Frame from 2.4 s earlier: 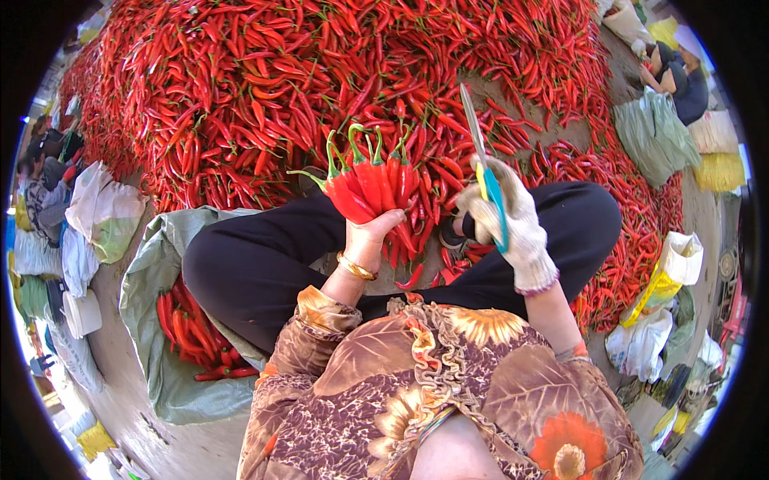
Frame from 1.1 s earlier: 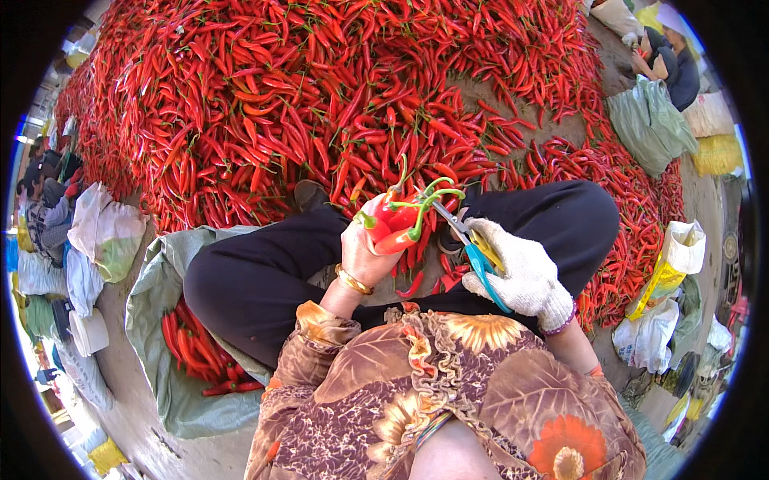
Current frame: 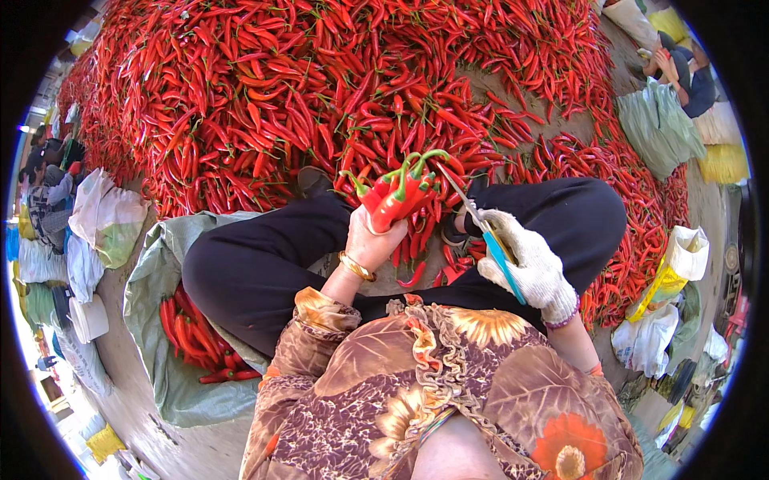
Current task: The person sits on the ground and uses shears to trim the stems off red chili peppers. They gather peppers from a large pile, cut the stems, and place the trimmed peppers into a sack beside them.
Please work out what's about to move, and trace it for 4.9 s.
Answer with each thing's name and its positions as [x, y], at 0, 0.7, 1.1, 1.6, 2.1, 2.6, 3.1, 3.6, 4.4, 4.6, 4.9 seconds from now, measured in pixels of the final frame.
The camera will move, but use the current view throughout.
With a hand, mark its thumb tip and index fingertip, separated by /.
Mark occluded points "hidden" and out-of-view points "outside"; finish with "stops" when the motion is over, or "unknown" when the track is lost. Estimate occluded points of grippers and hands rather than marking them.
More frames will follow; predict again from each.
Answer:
shears with teal and yellow handles: [479, 222] [464, 218] [468, 220] [466, 227] [455, 223] [465, 215] [455, 214] [462, 211] [512, 186] [503, 196] [478, 246]
bunch of red chili peppers: [392, 199] [406, 205] [398, 197] [403, 200] [416, 210] [420, 214] [426, 222] [152, 291] hidden hidden hidden
left hand: [408, 222]/[405, 197] [407, 216]/[402, 189] [399, 216]/[395, 191] [400, 216]/[393, 189] [411, 225]/[406, 195] [413, 234]/[411, 204] [416, 240]/[415, 214] [186, 288]/[175, 285] [362, 216]/[370, 206] [414, 251]/[417, 251] [410, 275]/[412, 273]
right hand: [473, 266]/[484, 220] [458, 253]/[472, 211] [463, 264]/[474, 220] [464, 272]/[473, 227] [459, 272]/[472, 218] [477, 266]/[480, 206] [460, 247]/[470, 214] [469, 247]/[469, 211] [511, 223]/[519, 168] [512, 234]/[517, 184] [503, 259]/[493, 222]

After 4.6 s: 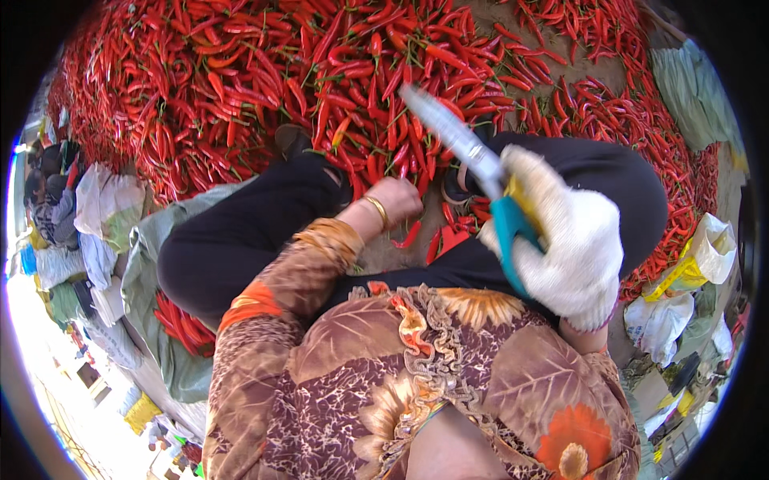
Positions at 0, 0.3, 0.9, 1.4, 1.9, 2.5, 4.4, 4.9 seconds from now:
shears with teal and yellow handles: [490, 178] [448, 246] [457, 238] [456, 242] [464, 240] [464, 237] hidden hidden
bunch of red chili peppers: hidden hidden hidden hidden hidden hidden [438, 121] [415, 145]
left hand: [408, 209]/[412, 208] [410, 229]/[413, 226] [342, 134]/[342, 127] [377, 131]/[381, 128] [412, 141]/[407, 140] [367, 160]/[362, 169] [425, 116]/[439, 108] [398, 148]/[405, 131]
right hand: [500, 230]/[511, 163] [485, 261]/[473, 213] [500, 261]/[486, 213] [503, 258]/[487, 216] [507, 263]/[499, 209] [507, 260]/[494, 201] unknown

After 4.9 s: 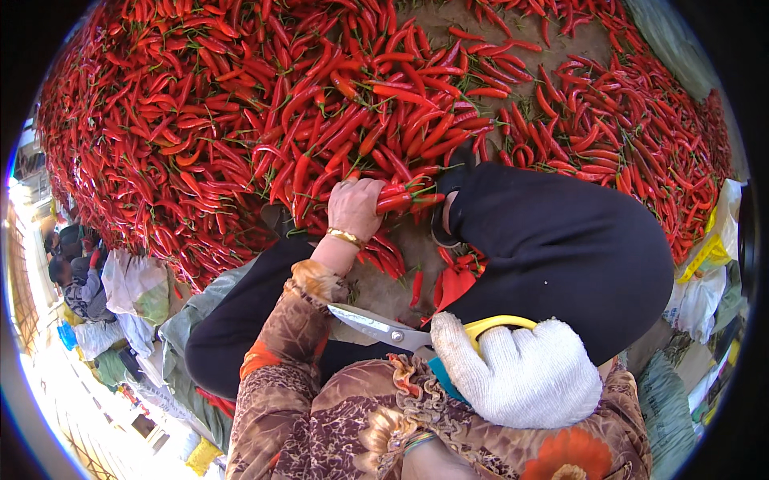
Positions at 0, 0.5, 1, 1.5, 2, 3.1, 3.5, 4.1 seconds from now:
shears with teal and yellow handles: hidden hidden [425, 329] [427, 319] [457, 262] [411, 332] [415, 325] [424, 356]
bunch of red chili peppers: [394, 197] [359, 141] [361, 138] [336, 137] [293, 238] [301, 308] [304, 307] [310, 290]
left hand: [378, 204]/[381, 185] [351, 147]/[351, 124] [348, 130]/[356, 96] [347, 155]/[322, 122] [326, 268]/[318, 218] [306, 348]/[331, 280] [316, 348]/[333, 294] [339, 328]/[328, 276]

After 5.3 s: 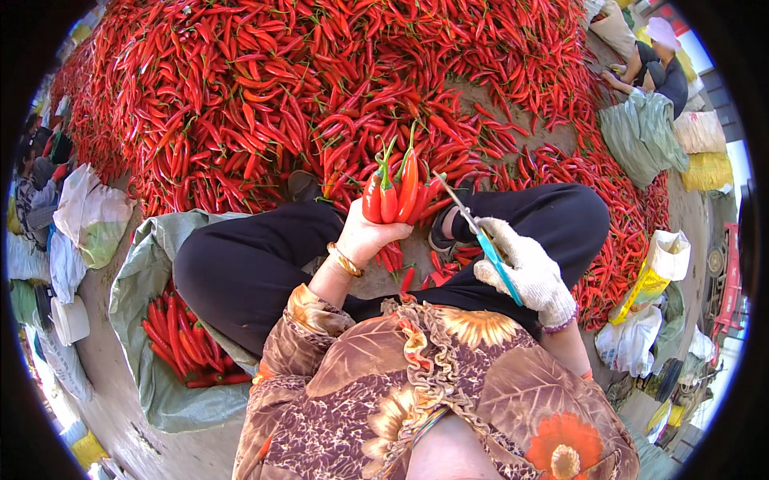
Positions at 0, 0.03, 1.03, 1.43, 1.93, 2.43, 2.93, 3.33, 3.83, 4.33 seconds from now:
shears with teal and yellow handles: [477, 232] [476, 233] [459, 178] [473, 168] [512, 155] [401, 275] [426, 255] [476, 204] [453, 217] [475, 212]
bunch of red chili peppers: [394, 198] [394, 199] [433, 195] [443, 200] [423, 192] [410, 210] [396, 201] [375, 190] [383, 190] [397, 207]
left hand: [410, 230]/[405, 201] [411, 231]/[406, 201] [446, 230]/[438, 195] [453, 236]/[451, 207] [441, 231]/[438, 200] [426, 236]/[427, 202] [403, 222]/[416, 203] [403, 213]/[400, 192] [409, 217]/[401, 197] [417, 238]/[407, 196]
right hand: [471, 268]/[482, 229] [472, 269]/[482, 229] [453, 201]/[460, 169] [463, 182]/[473, 154] [492, 164]/[501, 136] [429, 261]/[405, 242] [436, 253]/[426, 213] [461, 243]/[480, 196] [456, 255]/[472, 207] [477, 255]/[488, 202]

